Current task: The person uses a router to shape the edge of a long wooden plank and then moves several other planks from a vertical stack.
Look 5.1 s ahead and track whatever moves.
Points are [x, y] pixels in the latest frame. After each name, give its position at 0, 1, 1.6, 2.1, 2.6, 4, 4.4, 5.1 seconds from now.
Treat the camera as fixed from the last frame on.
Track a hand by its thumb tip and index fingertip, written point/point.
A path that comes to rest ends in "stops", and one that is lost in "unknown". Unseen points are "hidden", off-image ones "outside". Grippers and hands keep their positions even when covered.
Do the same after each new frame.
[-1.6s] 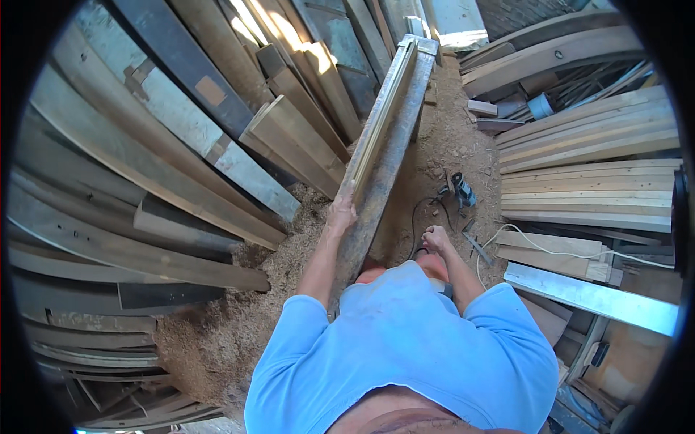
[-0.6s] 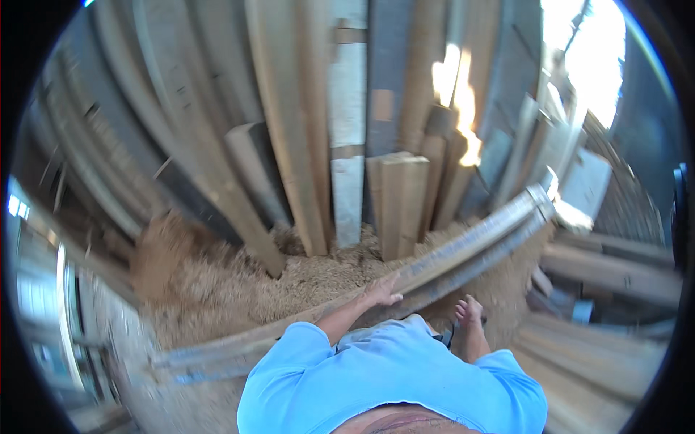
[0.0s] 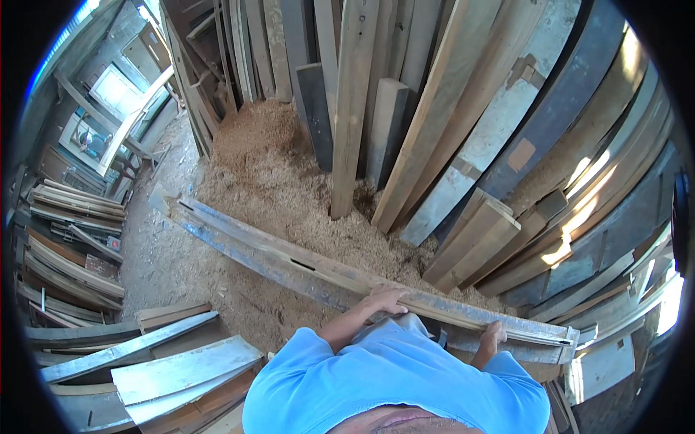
long wooden plank with mortise slots: [364, 286] [373, 286] [342, 281] [352, 282] [416, 248] [418, 37] [407, 27] [366, 32]
left hand: [407, 313]/[410, 293] [338, 290]/[346, 301] [322, 262]/[318, 264] [321, 269]/[320, 263] [354, 226]/[357, 220] [357, 163]/[339, 141] [371, 122]/[355, 108] [371, 88]/[356, 75]
right hand: [500, 321]/[501, 333] [498, 325]/[499, 337] [487, 323]/[487, 323] [500, 324]/[497, 319] [574, 293]/[574, 268] outside/[423, 5] outside/[402, 1] [418, 239]/[415, 248]

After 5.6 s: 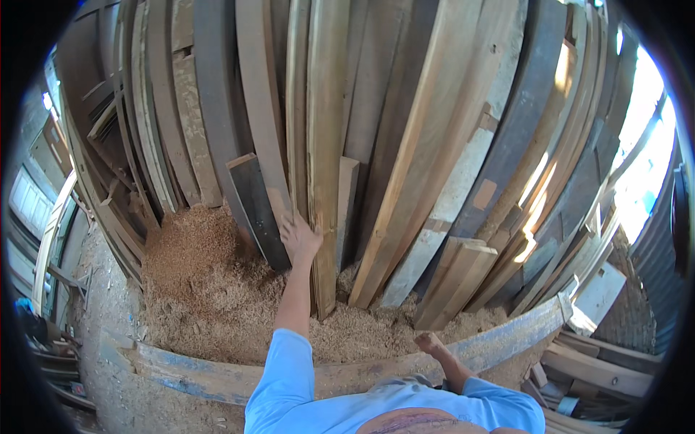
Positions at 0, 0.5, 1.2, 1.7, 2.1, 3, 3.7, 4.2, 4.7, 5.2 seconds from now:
long wooden plank with mortise slots: [326, 119] [331, 219] stops
long wooden plank with mortise slots: [427, 136] [427, 136] [445, 173] [474, 105] [491, 88] [536, 144] [513, 297] [532, 322] [511, 336] [443, 355]
left hand: [316, 230]/[295, 214] [358, 257]/[345, 241] [404, 139]/[382, 128] [410, 151]/[398, 144] [405, 172]/[393, 161] [415, 219]/[399, 203] [397, 336]/[401, 344] [418, 312]/[437, 306] [401, 339]/[410, 326] [359, 367]/[350, 349]
right hand: [413, 340]/[416, 342] [415, 350]/[416, 352] [440, 357]/[439, 367] [446, 349]/[442, 355] [438, 326]/[436, 334] [488, 261]/[492, 243] [612, 284]/[605, 254] [636, 317]/[624, 283] [626, 293]/[619, 277] [544, 311]/[535, 304]

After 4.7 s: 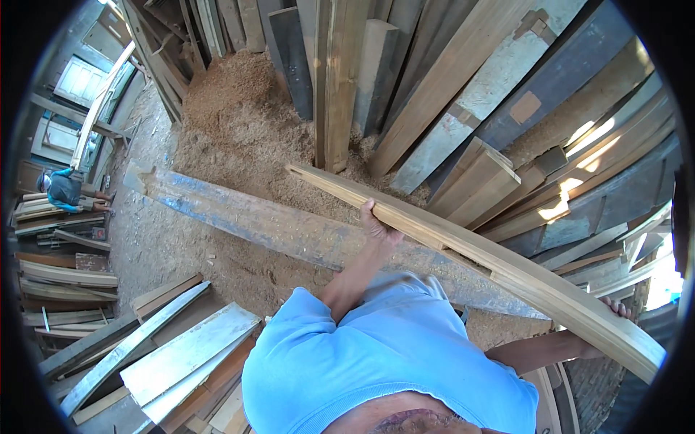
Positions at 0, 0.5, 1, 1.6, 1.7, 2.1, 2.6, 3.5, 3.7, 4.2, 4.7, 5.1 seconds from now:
long wooden plank with mortise slots: [467, 250] [392, 228] [356, 246] [344, 249] [345, 249] [348, 251] [334, 249] [398, 276] [392, 266] [377, 267] stops
left hand: [369, 202]/[387, 196] [314, 209]/[318, 191] [295, 221]/[298, 217] [298, 224]/[298, 221] [299, 224]/[297, 222] [305, 240]/[305, 237] [314, 269]/[306, 257] [309, 268]/[326, 231] [283, 261]/[294, 225] [261, 251]/[269, 219] [277, 256]/[282, 224] [276, 257]/[283, 220]
right hand: [622, 338]/[627, 308] [539, 285]/[535, 269] [487, 280]/[483, 272] [472, 280]/[465, 271] [472, 281]/[464, 273] [478, 291]/[470, 293] [447, 305]/[461, 294] [437, 292]/[431, 295] [409, 280]/[401, 286] [380, 277]/[379, 280] [399, 284]/[390, 289] [399, 281]/[392, 283]

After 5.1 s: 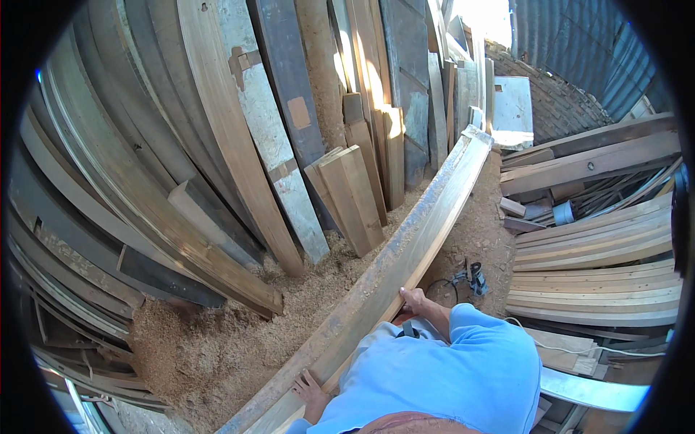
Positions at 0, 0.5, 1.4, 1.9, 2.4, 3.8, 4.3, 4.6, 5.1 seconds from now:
long wooden plank with mortise slots: [378, 302] [370, 310] [323, 352] [301, 380] [293, 376] [267, 409] [279, 407] [284, 403] [285, 401]
left hand: [333, 391]/[300, 371] [327, 388]/[305, 375] [319, 374]/[318, 375] [283, 417]/[285, 416] [278, 416]/[280, 416] outside outside outside outside
right hand: [398, 290]/[398, 296] [397, 289]/[397, 297] [362, 308]/[357, 296] [344, 341]/[335, 322] [343, 342]/[334, 323] [267, 423]/[265, 405] [275, 420]/[268, 402] [271, 425]/[260, 404] outside

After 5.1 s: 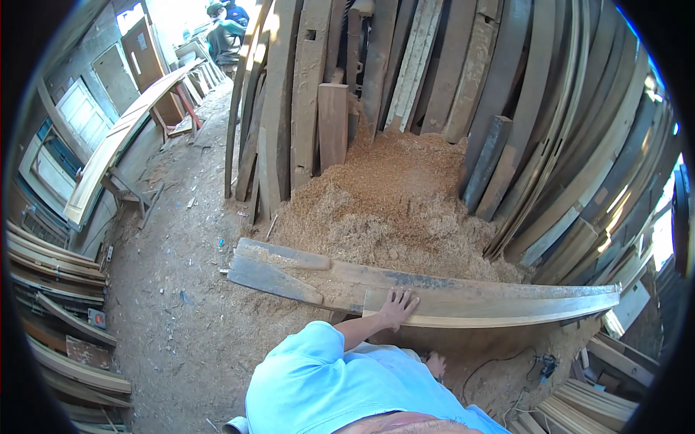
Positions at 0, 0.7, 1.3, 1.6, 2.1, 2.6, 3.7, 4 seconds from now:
left hand: [397, 328]/[420, 297] [399, 320]/[417, 295] [403, 316]/[416, 296] [399, 320]/[416, 297] [381, 326]/[402, 298] [389, 323]/[406, 293] [455, 330]/[468, 302] [499, 329]/[513, 309]
right hand: [421, 359]/[429, 355] [441, 374]/[444, 375] [452, 388]/[454, 391] [453, 389]/[455, 392] [415, 357]/[412, 363] [439, 383]/[437, 388] [461, 396]/[455, 401] [475, 382]/[469, 386]

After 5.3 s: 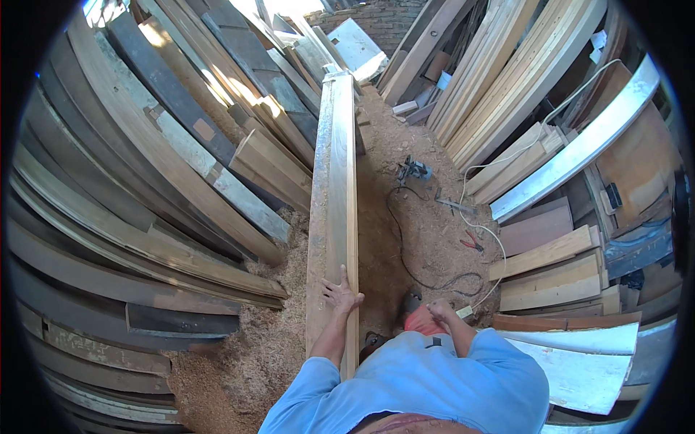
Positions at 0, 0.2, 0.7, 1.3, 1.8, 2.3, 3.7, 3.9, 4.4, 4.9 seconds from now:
left hand: [359, 297]/[338, 267] [354, 292]/[331, 270] [357, 281]/[333, 268] [351, 241]/[333, 223] [353, 204]/[338, 189] [357, 202]/[341, 186] stops
right hand: [424, 307]/[427, 312] [421, 307]/[425, 310] [455, 268]/[457, 274] [437, 255]/[439, 261] [433, 212]/[434, 218] [422, 211]/[426, 215] [427, 220]/[434, 223] [424, 216]/[429, 221] [426, 212]/[430, 218] [422, 222]/[428, 225]

